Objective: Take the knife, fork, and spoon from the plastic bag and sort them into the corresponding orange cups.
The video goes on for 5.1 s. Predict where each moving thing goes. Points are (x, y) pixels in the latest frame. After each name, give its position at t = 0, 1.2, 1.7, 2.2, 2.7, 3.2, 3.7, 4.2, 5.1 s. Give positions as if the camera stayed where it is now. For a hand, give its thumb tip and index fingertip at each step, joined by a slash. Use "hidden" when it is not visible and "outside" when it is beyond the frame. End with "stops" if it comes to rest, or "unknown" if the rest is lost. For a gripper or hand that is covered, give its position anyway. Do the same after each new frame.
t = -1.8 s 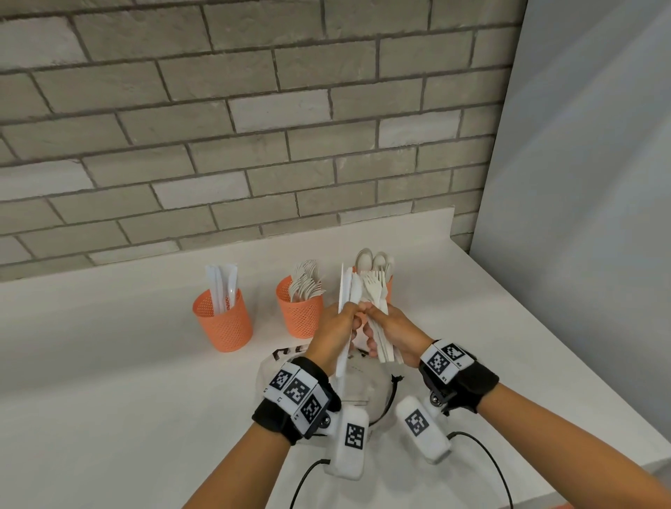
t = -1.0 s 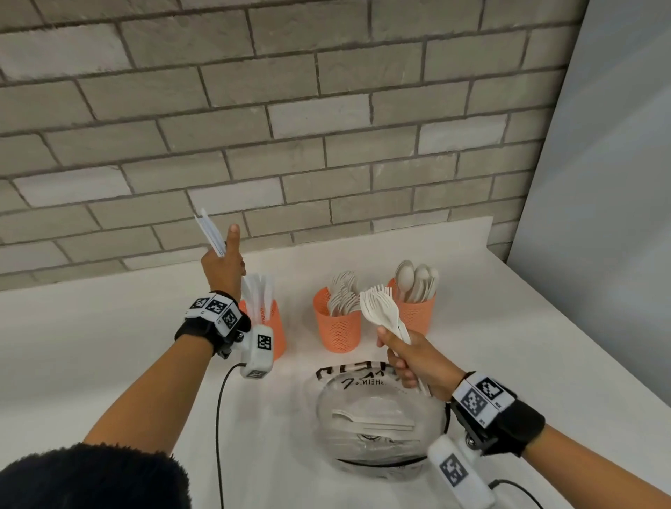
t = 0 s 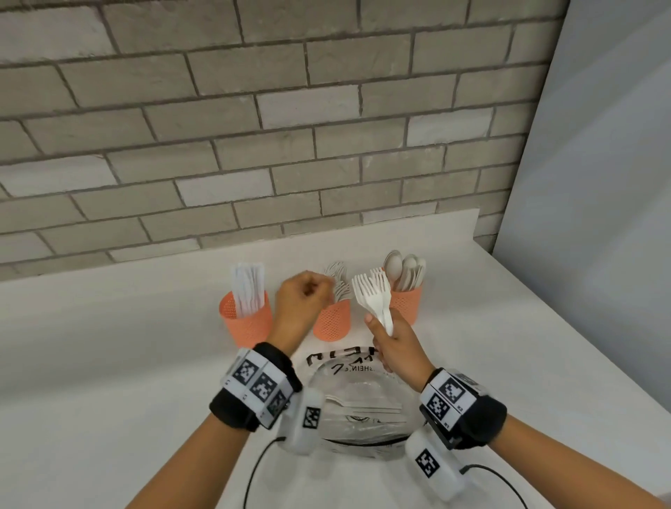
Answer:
bunch of white plastic forks: (380, 307) (389, 323) (386, 321) (360, 321) (288, 246) (304, 243) (319, 277) hidden hidden
left hand: (331, 280)/(336, 285) (402, 310)/(402, 304) (405, 306)/(412, 299) (374, 292)/(372, 295) (289, 226)/(296, 229) (318, 225)/(313, 226) (331, 265)/(319, 251) (349, 269)/(322, 254) (317, 332)/(310, 313)
right hand: (366, 312)/(365, 307) (389, 331)/(373, 336) (377, 354)/(403, 370) (358, 385)/(366, 388) (366, 422)/(355, 389) (368, 425)/(358, 395) (370, 424)/(360, 398) (370, 424)/(361, 398) (358, 422)/(356, 402)

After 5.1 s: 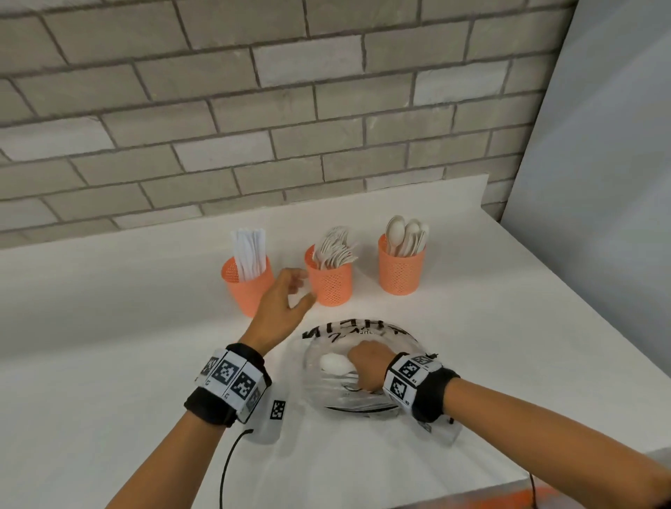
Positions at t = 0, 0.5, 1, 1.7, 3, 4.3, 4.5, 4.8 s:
bunch of white plastic spoons: (344, 366) (348, 358) (352, 366) (358, 310) (399, 267) (375, 276) (386, 272) (378, 269)
white plastic knife: hidden hidden hidden hidden (385, 256) (355, 289) (309, 263) (216, 218)
clear plastic bag with black lettering: (359, 369) (360, 375) (359, 362) (355, 357) (361, 356) stops
left hand: (315, 294)/(309, 276) (317, 390)/(327, 349) (317, 362)/(314, 321) (303, 339)/(308, 321) (373, 300)/(398, 321) (337, 250)/(340, 252) (280, 221)/(282, 222) (199, 188)/(193, 185)
right hand: (357, 381)/(355, 363) (353, 374)/(349, 355) (370, 373)/(347, 359) (334, 329)/(349, 337) (364, 270)/(372, 281) (358, 278)/(355, 293) (366, 272)/(365, 288) (363, 265)/(360, 280)

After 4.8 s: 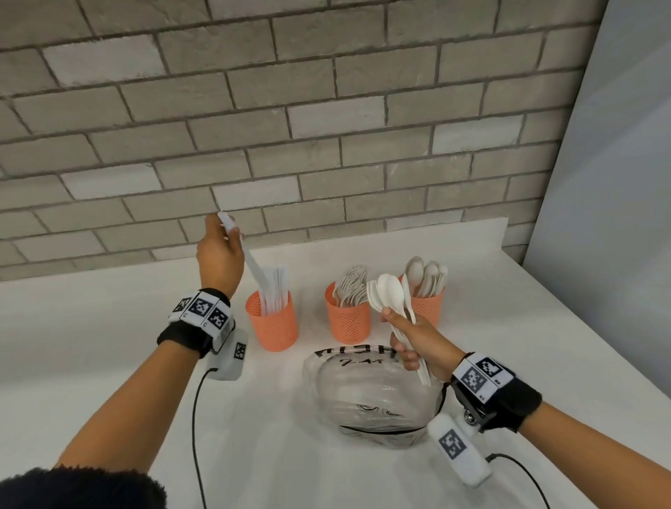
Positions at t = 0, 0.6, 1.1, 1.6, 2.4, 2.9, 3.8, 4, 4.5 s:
bunch of white plastic spoons: (396, 310) (393, 313) (378, 310) (382, 325) (405, 318) (406, 317) (420, 311) stops
few white plastic forks: hidden hidden hidden hidden (380, 313) (375, 331) hidden hidden hidden
left hand: (234, 228)/(228, 225) (264, 288)/(258, 266) (340, 267)/(328, 253) (393, 309)/(389, 302) (377, 301)/(379, 296) (357, 302)/(369, 303) (319, 264)/(325, 247) (335, 272)/(333, 257) (362, 280)/(345, 262)
right hand: (382, 305)/(379, 320) (371, 323)/(377, 328) (354, 319)/(360, 326) (354, 348)/(357, 356) (389, 322)/(381, 322) (391, 327)/(388, 333) (425, 311)/(407, 320) (420, 314)/(406, 322) (412, 313)/(402, 315)

